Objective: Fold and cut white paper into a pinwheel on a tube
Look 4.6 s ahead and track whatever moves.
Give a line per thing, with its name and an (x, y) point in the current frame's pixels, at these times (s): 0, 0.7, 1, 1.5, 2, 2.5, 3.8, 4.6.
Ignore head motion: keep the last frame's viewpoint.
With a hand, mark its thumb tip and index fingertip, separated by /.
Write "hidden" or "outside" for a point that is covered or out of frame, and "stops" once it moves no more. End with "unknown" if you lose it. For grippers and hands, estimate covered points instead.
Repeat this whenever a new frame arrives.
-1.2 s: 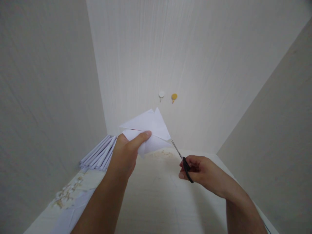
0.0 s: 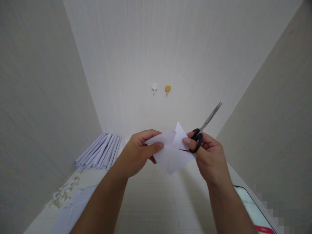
white pinwheel paper with slits: (171, 148) (168, 153) (165, 151) (166, 156) (172, 147) (169, 142) (152, 131) (146, 126)
black-handled scissors: (202, 129) (192, 137) (188, 135) (181, 141) (191, 138) (191, 135) (179, 156) (174, 155)
left hand: (167, 144)/(167, 140) (162, 135)/(165, 132) (169, 142)/(167, 147) (170, 143)/(171, 146) (167, 141)/(165, 144) (170, 138)/(174, 142) (156, 128)/(154, 127) (158, 133)/(154, 136)
right hand: (185, 138)/(186, 138) (174, 152)/(180, 149) (171, 152)/(177, 148) (169, 158)/(173, 153) (175, 150)/(180, 152) (172, 147)/(176, 153) (171, 170)/(177, 175) (171, 168)/(172, 166)

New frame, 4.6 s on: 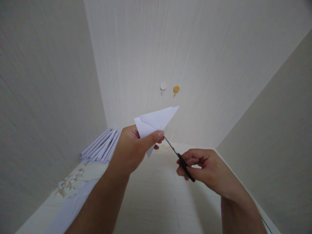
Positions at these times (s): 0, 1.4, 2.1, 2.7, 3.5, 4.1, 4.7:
white pinwheel paper with slits: (153, 125) (162, 127) (162, 128) (132, 167) hidden hidden hidden
black-handled scissors: (179, 157) (185, 163) (186, 164) (174, 190) (168, 202) stops
left hand: (164, 133)/(160, 136) (164, 133)/(161, 137) (163, 136)/(160, 140) (133, 175)/(131, 174) unknown
right hand: (175, 170)/(176, 168) (181, 179)/(189, 177) (183, 181)/(196, 178) (174, 204)/(181, 203) unknown

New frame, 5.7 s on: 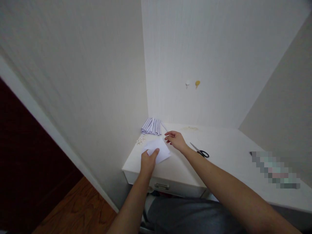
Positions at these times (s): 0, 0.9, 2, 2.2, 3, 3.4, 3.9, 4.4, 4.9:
white pinwheel paper with slits: (160, 151) (143, 145) (179, 147) (182, 148) stops
left hand: (158, 148)/(157, 147) (143, 145)/(141, 147) (181, 146)/(179, 146) (182, 147)/(180, 147) (185, 151)/(182, 150) (182, 148)/(180, 150) (185, 150)/(182, 152) stops
right hand: (163, 137)/(163, 136) (147, 135)/(147, 133) (197, 146)/(191, 142) (199, 149)/(195, 148) (193, 154)/(191, 155) (195, 150)/(194, 154) (191, 148)/(192, 155) (192, 152)/(192, 152) (191, 155)/(191, 153)

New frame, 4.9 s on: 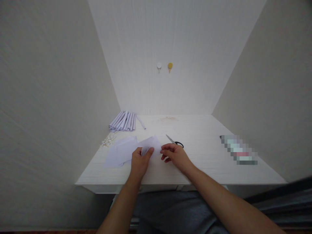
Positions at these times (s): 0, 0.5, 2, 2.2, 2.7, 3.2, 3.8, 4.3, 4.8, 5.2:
white pinwheel paper with slits: (151, 148) (151, 146) (157, 155) (159, 159) (162, 167) (152, 151) (161, 160) (166, 168) stops
small white plastic pin: hidden hidden hidden hidden hidden (164, 132) (177, 137) hidden hidden hidden
left hand: (154, 148)/(151, 151) (153, 148)/(151, 154) (152, 148)/(146, 135) (159, 153)/(161, 147) (161, 154)/(163, 152) (155, 139)/(156, 140) (167, 136)/(167, 137) (174, 140)/(171, 140) (173, 143)/(174, 144) (173, 144)/(172, 146)
right hand: (160, 153)/(162, 150) (161, 152)/(161, 150) (169, 152)/(168, 151) (167, 154)/(165, 152) (166, 152)/(164, 150) (166, 136)/(161, 130) (175, 136)/(171, 134) (173, 142)/(173, 142) (175, 144)/(174, 146) (173, 144)/(173, 146)

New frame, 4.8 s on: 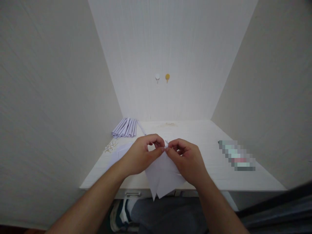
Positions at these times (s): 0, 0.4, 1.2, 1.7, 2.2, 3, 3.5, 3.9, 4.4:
white pinwheel paper with slits: (162, 174) (160, 173) (157, 166) (157, 164) (158, 166) (159, 175) (160, 179) stops
small white plastic pin: hidden hidden (174, 141) (172, 146) (172, 147) (170, 148) stops
left hand: (165, 148)/(166, 150) (165, 149)/(165, 151) (162, 146)/(160, 146) (161, 146)/(159, 145) (163, 148)/(161, 147) (166, 150)/(165, 150) (167, 150)/(164, 150) (165, 150)/(163, 148) (163, 153)/(161, 148)
right hand: (167, 149)/(166, 151) (166, 150)/(166, 151) (171, 145)/(171, 138) (168, 147)/(170, 146) (169, 150)/(172, 150) (169, 151)/(172, 151) (168, 153)/(173, 152) (167, 152)/(170, 152) (167, 151)/(169, 154)

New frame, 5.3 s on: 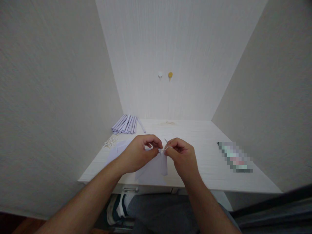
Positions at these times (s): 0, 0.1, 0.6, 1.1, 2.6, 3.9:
right hand: (166, 150)/(168, 152) (166, 151)/(168, 152) (167, 149)/(168, 152) (167, 150)/(168, 152) (164, 147)/(165, 149) (161, 145)/(160, 145)

